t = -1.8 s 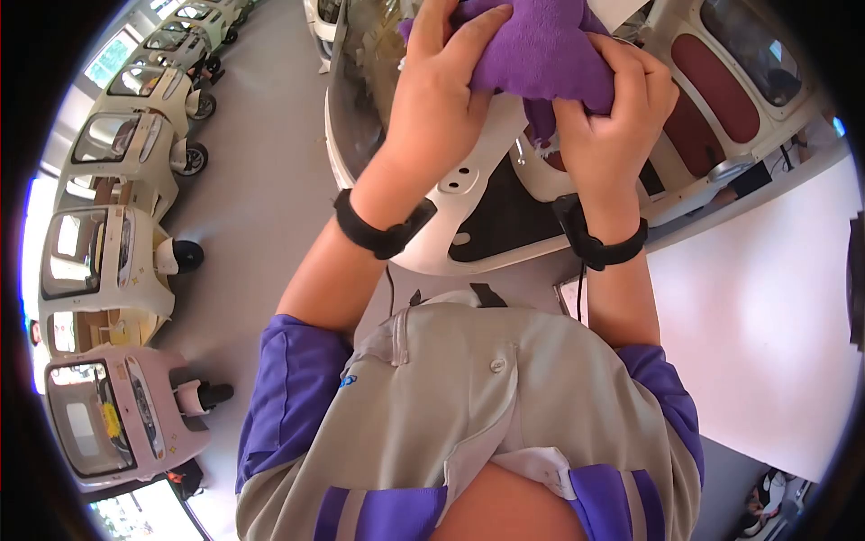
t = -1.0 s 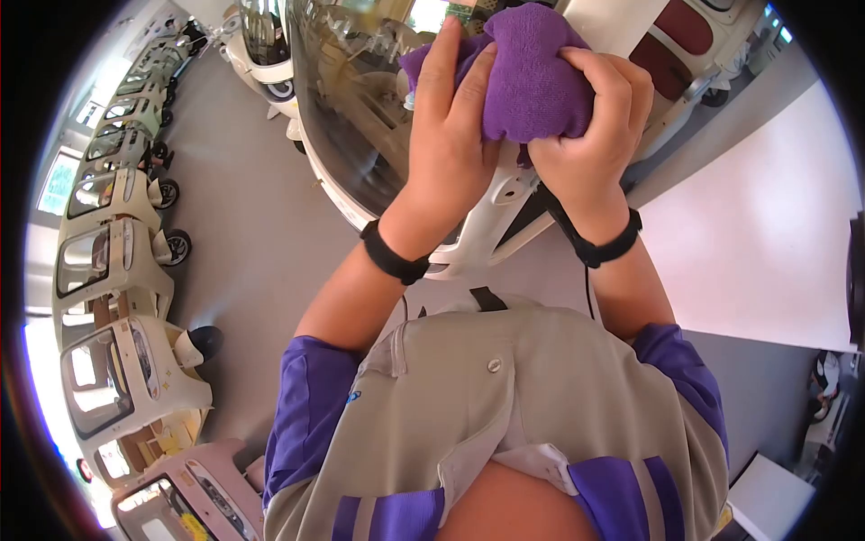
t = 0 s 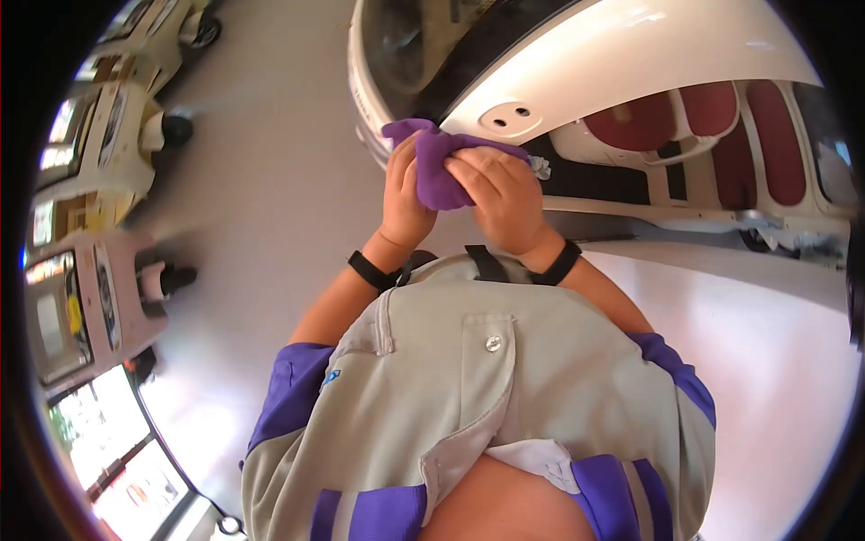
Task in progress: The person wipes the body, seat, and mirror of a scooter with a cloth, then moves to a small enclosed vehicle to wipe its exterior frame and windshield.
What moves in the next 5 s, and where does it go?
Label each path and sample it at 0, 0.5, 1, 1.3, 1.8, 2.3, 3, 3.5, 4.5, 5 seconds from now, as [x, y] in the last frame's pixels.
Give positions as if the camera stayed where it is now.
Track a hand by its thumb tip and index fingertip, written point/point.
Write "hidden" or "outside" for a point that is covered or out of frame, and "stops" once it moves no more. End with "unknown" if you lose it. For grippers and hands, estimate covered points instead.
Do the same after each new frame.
purple cloth: [443, 160] [454, 153] [460, 152] [476, 165] [475, 151] [505, 160] [451, 144] [413, 135] [391, 130] [391, 155]
left hand: [441, 173]/[433, 143] [439, 173]/[433, 135] [454, 163]/[451, 129] [461, 181]/[478, 156] [451, 162]/[476, 130] [475, 172]/[485, 128] [449, 171]/[435, 122] [443, 160]/[419, 111] [411, 160]/[402, 124] [409, 179]/[389, 150]
right hand: [468, 183]/[451, 160] [486, 182]/[472, 149] [493, 173]/[491, 159] [522, 202]/[515, 171] [511, 192]/[500, 156] [543, 193]/[542, 161] [486, 176]/[452, 154] [444, 168]/[397, 151] [397, 162]/[375, 137] [404, 187]/[380, 168]

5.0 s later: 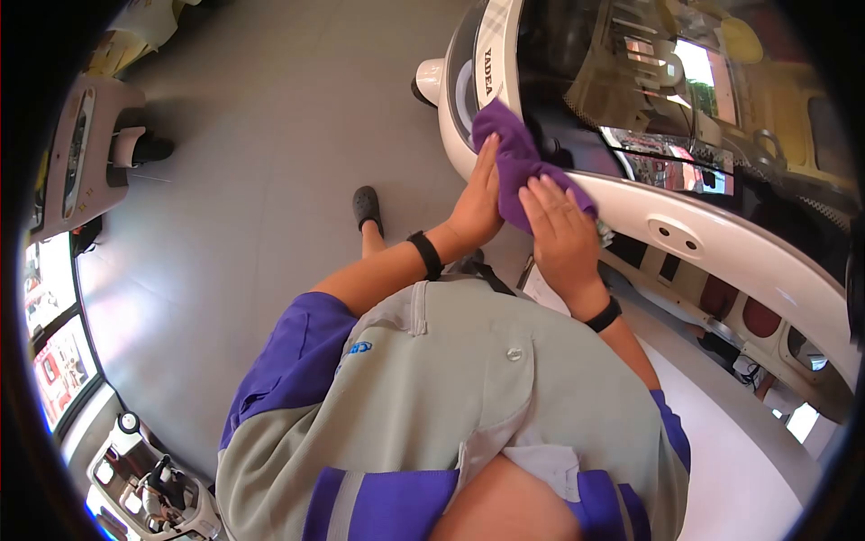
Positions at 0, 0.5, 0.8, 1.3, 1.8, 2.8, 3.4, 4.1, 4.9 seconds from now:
purple cloth: [520, 165] [491, 113] [511, 177] [621, 220] [753, 343] [719, 267] [699, 226] [593, 156] [487, 100]
left hand: [507, 187]/[506, 149] [496, 137]/[495, 112] [516, 196]/[514, 169] [599, 231]/[619, 205] [717, 323]/[769, 347] [682, 258]/[743, 260] [637, 240]/[689, 206] [560, 178]/[587, 141] [497, 143]/[498, 105]
right hand: [534, 218]/[524, 187] [491, 158]/[478, 122] [522, 220]/[509, 193] [622, 263]/[641, 257] [723, 346]/[764, 366] [666, 290]/[716, 291] [682, 283]/[713, 269] [598, 217]/[606, 177] [491, 142]/[494, 106]

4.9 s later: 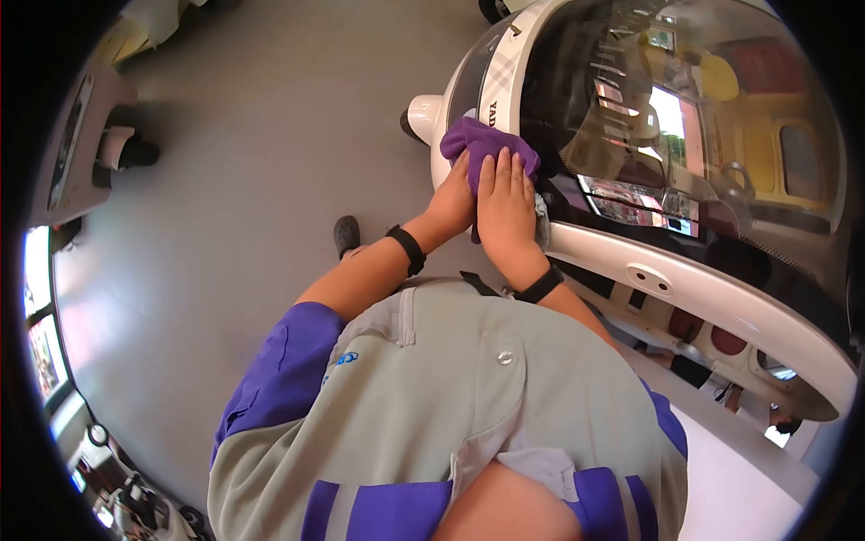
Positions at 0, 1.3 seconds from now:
purple cloth: [487, 149] [499, 47]
left hand: [492, 189]/[495, 154] [484, 83]/[504, 65]
right hand: [487, 188]/[492, 156] [488, 62]/[502, 44]

